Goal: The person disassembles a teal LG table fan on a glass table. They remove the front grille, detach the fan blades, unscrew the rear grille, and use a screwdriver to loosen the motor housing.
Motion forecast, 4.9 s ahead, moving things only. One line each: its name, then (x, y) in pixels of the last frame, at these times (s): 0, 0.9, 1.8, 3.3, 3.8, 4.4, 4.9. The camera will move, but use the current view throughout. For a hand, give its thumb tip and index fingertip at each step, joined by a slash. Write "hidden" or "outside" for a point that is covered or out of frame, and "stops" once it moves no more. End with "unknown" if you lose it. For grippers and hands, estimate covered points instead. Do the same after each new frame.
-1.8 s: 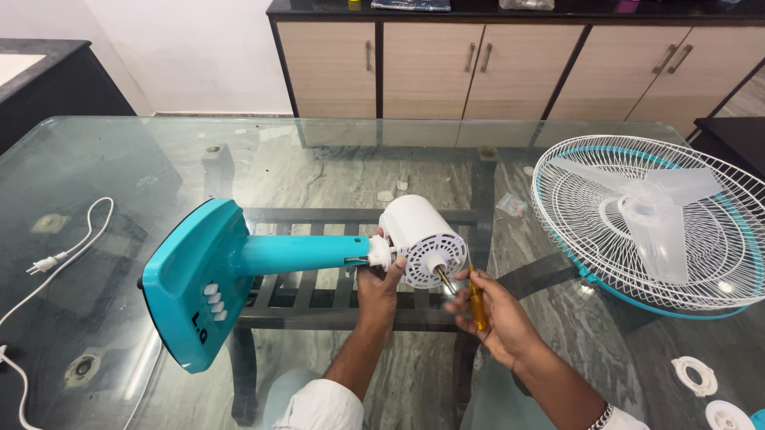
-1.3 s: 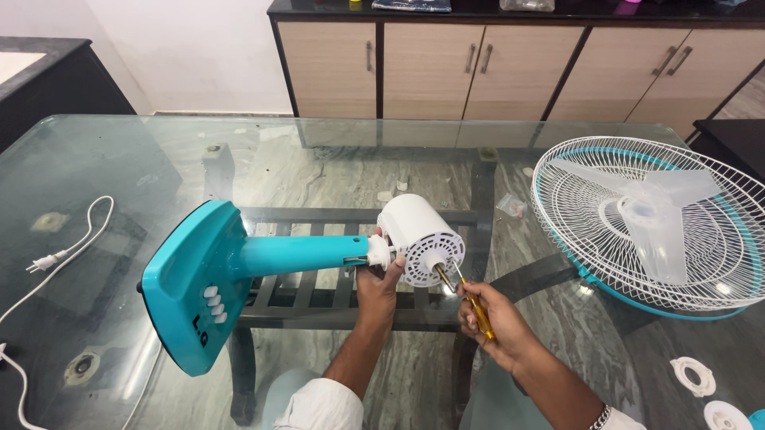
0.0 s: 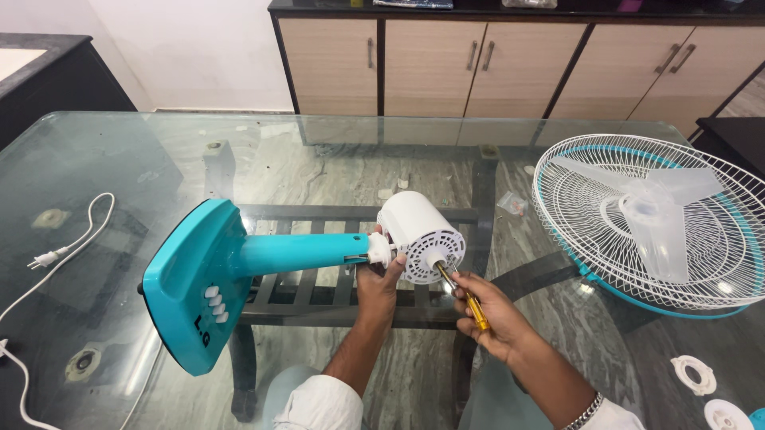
right hand: (458, 275)/(457, 283) (457, 267)/(448, 276) (454, 270)/(457, 271) (450, 269)/(456, 255) stops

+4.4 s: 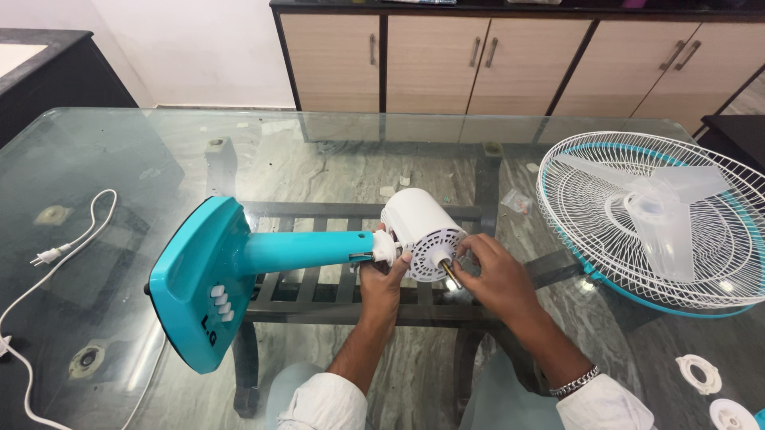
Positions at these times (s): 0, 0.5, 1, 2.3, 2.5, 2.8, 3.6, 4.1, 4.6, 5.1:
yellow-handled screwdriver: hidden hidden hidden (523, 213) (521, 212) (533, 211) (465, 318) (464, 313) (464, 309) (466, 306)
right hand: (454, 267)/(461, 255) (453, 267)/(461, 253) (454, 268)/(461, 252) (506, 218)/(512, 217) (504, 217)/(509, 216) (518, 205)/(516, 210) (457, 298)/(446, 286) (457, 289)/(444, 284) (461, 286)/(448, 285) (458, 283)/(457, 277)

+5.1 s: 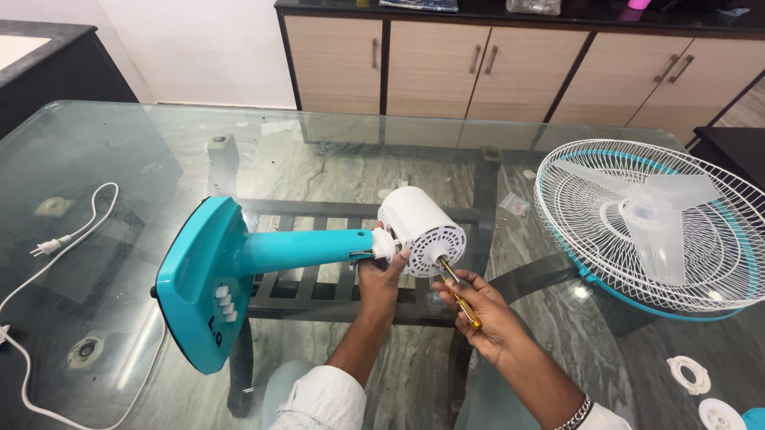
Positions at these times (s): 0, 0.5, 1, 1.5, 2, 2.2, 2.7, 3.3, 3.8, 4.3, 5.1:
yellow-handled screwdriver: (463, 305) (462, 305) (452, 309) (449, 307) (471, 325) (470, 323) (474, 308) (476, 323) (447, 331) (455, 319) (463, 316)
left hand: (407, 251)/(381, 225) (406, 251)/(381, 225) (406, 251)/(381, 225) (408, 254)/(387, 227) (404, 248)/(387, 230) (405, 251)/(378, 228) (395, 250)/(385, 228) stops
right hand: (455, 281)/(455, 276) (457, 279)/(435, 278) (445, 284)/(445, 278) (450, 278)/(438, 280) (460, 289)/(457, 293) (455, 288)/(449, 278) (463, 273)/(453, 280) (473, 290)/(457, 291) (445, 298)/(426, 297) (451, 290)/(432, 292) (454, 288)/(437, 284)

